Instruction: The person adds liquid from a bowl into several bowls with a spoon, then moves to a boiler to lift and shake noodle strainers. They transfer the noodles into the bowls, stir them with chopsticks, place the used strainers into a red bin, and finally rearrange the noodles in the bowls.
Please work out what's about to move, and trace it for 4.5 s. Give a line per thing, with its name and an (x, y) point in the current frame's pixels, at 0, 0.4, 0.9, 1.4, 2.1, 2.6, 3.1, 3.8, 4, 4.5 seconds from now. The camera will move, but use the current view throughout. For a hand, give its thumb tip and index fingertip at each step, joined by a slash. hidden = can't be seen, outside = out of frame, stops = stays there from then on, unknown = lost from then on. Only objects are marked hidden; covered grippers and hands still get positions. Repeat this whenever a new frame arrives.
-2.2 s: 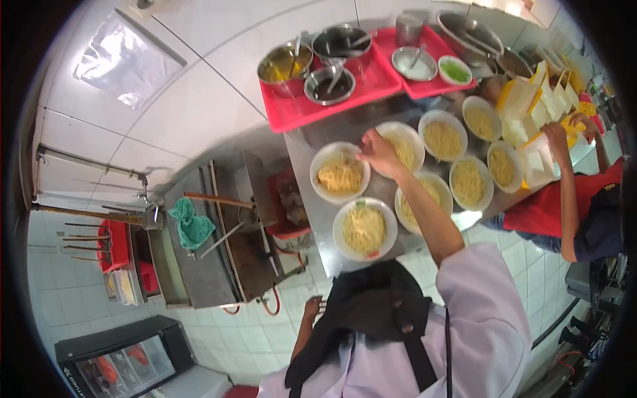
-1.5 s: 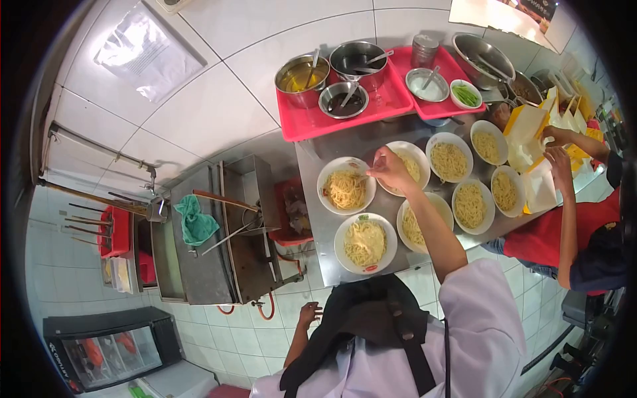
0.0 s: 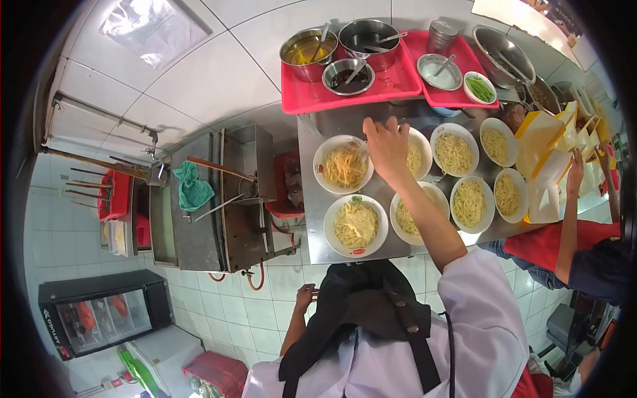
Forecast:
metal fork: (363, 152) (360, 157) (361, 150) (363, 152) (360, 158) (377, 227) (367, 230) (374, 225) stops
left hand: (312, 285)/(314, 284) (318, 295)/(321, 295) (308, 287)/(310, 286) (296, 295)/(299, 294) (294, 288)/(298, 287) (324, 318)/(323, 316) (298, 295)/(300, 293) (307, 305)/(309, 300) (307, 301)/(309, 297) (315, 295)/(317, 294)
right hand: (364, 147)/(371, 132) (364, 146)/(374, 132) (368, 137)/(376, 127) (369, 156)/(376, 145) (367, 156)/(378, 144) (387, 219)/(391, 207) (377, 224)/(387, 211) (377, 224)/(383, 211) (376, 228)/(390, 211) (388, 222)/(400, 211)

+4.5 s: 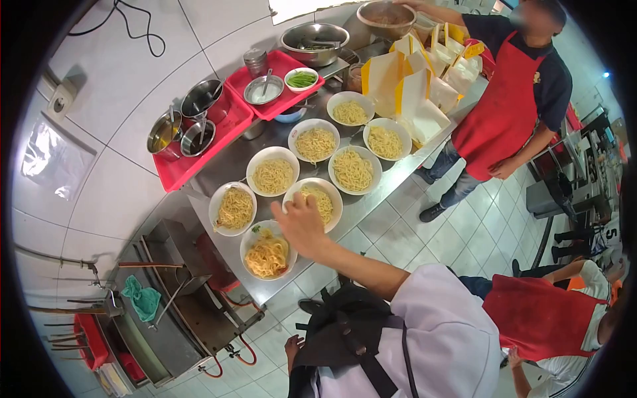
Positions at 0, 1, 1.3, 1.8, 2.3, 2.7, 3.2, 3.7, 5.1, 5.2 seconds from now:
metal fork: (270, 239) (268, 242) (265, 238) (271, 233) (271, 235) (276, 236) (279, 250) hidden hidden hidden
left hand: (295, 335)/(297, 334) (297, 342)/(300, 340) (299, 343)/(302, 341) (298, 341)/(300, 339) (296, 340)/(299, 339) (297, 341)/(300, 339) (288, 346)/(289, 342) (276, 333)/(277, 331) (271, 342)/(273, 339) (270, 340)/(272, 338)
right hand: (280, 227)/(280, 211) (273, 234)/(273, 213) (274, 234)/(275, 216) (276, 219)/(273, 205) (278, 222)/(274, 208) (281, 230)/(282, 216) (287, 235)/(286, 225) (288, 231)/(290, 217) (308, 305)/(318, 289) (306, 303)/(315, 287)

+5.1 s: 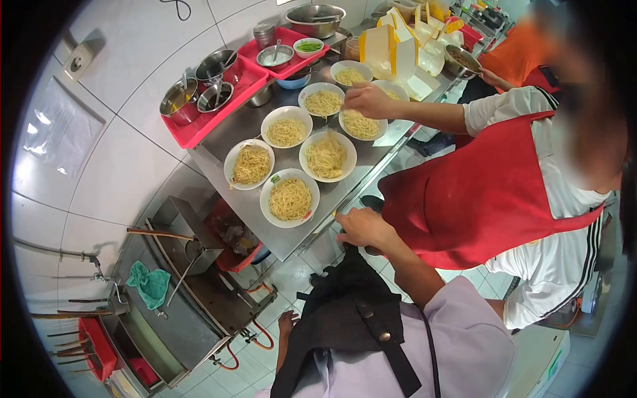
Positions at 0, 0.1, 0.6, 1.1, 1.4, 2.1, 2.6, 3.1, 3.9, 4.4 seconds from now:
left hand: (292, 312)/(292, 310) (290, 310)/(292, 309) (300, 313)/(298, 308) (294, 313)/(295, 311) (322, 350)/(322, 348) (302, 374)/(300, 372) outside (285, 392)/(285, 389) outside outside
right hand: (340, 239)/(347, 223) (337, 238)/(344, 221) (322, 278)/(326, 261) (355, 308)/(360, 303) (402, 322)/(407, 321) (375, 319)/(379, 318) (353, 360)/(352, 342) (312, 377)/(306, 367) (371, 352)/(371, 345) (316, 392)/(333, 378)

